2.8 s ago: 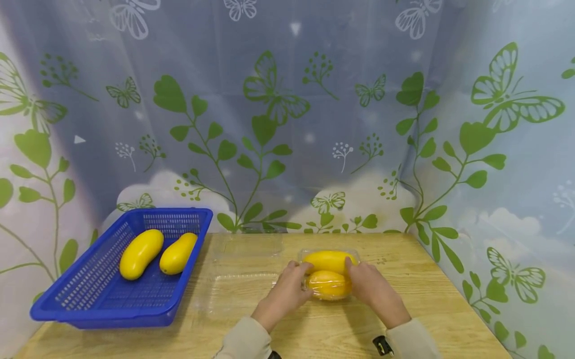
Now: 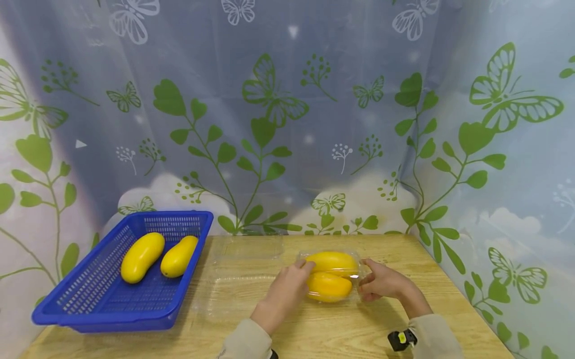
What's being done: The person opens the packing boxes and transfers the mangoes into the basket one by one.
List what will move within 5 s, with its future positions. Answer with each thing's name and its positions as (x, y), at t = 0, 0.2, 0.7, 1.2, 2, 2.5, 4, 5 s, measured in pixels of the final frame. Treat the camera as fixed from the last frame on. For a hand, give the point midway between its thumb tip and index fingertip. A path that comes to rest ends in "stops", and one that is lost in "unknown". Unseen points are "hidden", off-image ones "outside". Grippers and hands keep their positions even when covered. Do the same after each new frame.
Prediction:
left hand: (309, 269) (309, 267) (307, 253) (302, 245) (310, 255) (328, 254) (339, 266) (339, 255)

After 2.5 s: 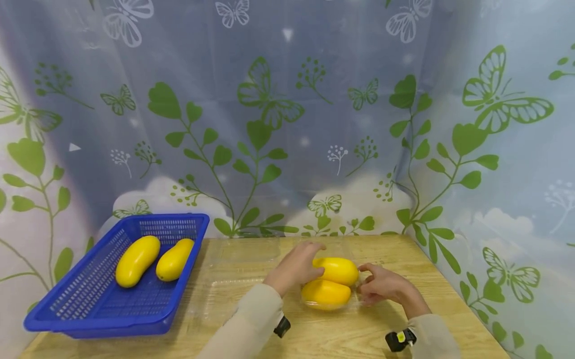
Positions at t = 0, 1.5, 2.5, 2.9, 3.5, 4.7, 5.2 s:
long yellow mango: (330, 271) (331, 271) (330, 261) (321, 260) (306, 256) (245, 242) (214, 238)
left hand: (324, 255) (336, 267) (335, 256) (327, 254) (314, 251) (257, 235) (230, 231)

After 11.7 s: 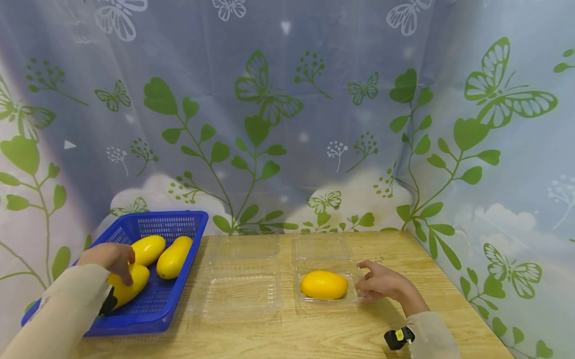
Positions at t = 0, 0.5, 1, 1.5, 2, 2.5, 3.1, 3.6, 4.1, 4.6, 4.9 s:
left hand: (141, 268) (143, 263) (153, 254) (170, 247) (192, 244) (224, 246) (251, 246) (271, 248) (288, 251) (300, 257) (305, 259)

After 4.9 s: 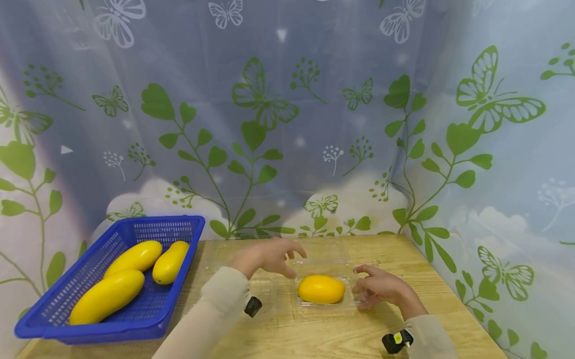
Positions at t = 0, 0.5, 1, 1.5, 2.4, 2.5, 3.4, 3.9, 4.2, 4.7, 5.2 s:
short orange-yellow mango: (321, 289) (321, 289) (321, 289) (321, 289) (321, 290) (321, 290) (321, 289) (320, 285) (319, 282) (317, 278) (313, 277)
left hand: (302, 262) (314, 266) (322, 272) (326, 275) (328, 281) (328, 281) (329, 282) (329, 278) (327, 276) (325, 272) (322, 271)

